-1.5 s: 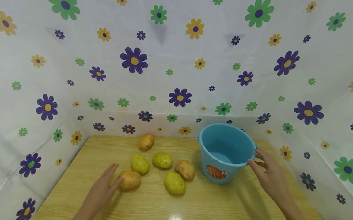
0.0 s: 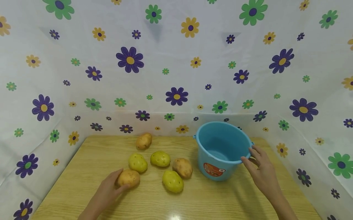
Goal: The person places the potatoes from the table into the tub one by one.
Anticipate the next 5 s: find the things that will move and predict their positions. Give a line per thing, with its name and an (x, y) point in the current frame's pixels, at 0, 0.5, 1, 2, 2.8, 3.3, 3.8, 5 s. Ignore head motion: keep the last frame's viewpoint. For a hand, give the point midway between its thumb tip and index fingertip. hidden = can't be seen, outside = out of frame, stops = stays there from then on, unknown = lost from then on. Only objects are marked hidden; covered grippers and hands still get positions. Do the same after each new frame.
brown potato: (129, 178) (133, 175) (144, 162) (185, 137) (213, 133) (225, 136) (231, 154) (217, 155)
left hand: (129, 175) (132, 172) (144, 158) (183, 134) (211, 132) (223, 135) (229, 138) (207, 134)

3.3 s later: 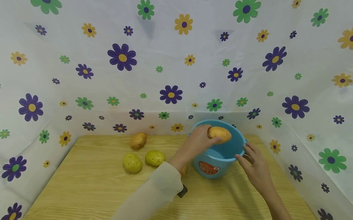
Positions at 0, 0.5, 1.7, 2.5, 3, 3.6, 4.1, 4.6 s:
brown potato: (220, 134) (225, 152) (212, 153) stops
left hand: (217, 133) (223, 136) (202, 132) (177, 136) (161, 140) (141, 143) (131, 146) (129, 153)

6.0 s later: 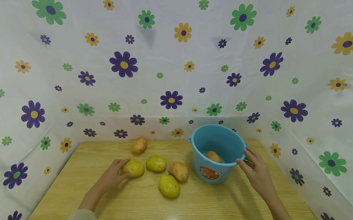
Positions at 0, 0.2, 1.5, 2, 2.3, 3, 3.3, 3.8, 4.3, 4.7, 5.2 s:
yellow-green potato: (133, 169) (134, 168) (131, 167) (131, 164) (132, 162) (143, 156) (151, 153) (168, 146) (189, 140) (209, 143) (222, 145)
left hand: (133, 165) (133, 165) (129, 166) (128, 163) (130, 161) (140, 155) (147, 151) (164, 145) (185, 139) (204, 141) (217, 143)

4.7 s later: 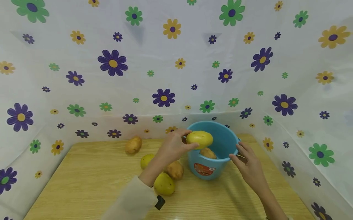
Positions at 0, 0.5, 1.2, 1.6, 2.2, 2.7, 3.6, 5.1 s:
yellow-green potato: (200, 140) (213, 142) (221, 151) hidden hidden hidden hidden hidden
left hand: (196, 138) (210, 140) (219, 142) (220, 141) (213, 140) (197, 139) (171, 146) (161, 173)

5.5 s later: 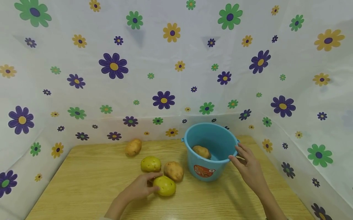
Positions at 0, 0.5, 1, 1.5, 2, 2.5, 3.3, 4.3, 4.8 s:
yellow-green potato: (164, 186) (165, 187) (164, 188) (159, 183) (156, 168) (153, 154) (177, 144) (212, 141) (217, 141)
left hand: (164, 178) (164, 181) (163, 182) (158, 180) (155, 167) (151, 153) (174, 143) (210, 141) (215, 140)

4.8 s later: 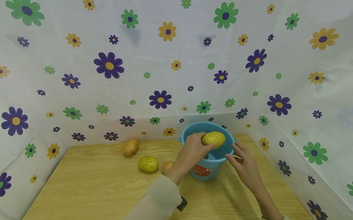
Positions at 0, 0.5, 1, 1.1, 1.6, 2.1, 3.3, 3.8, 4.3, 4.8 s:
yellow-green potato: (213, 140) (211, 155) stops
left hand: (212, 139) (213, 140) (208, 140) (206, 141) (194, 142) (177, 145) (145, 153) (143, 157) (145, 160) (146, 160)

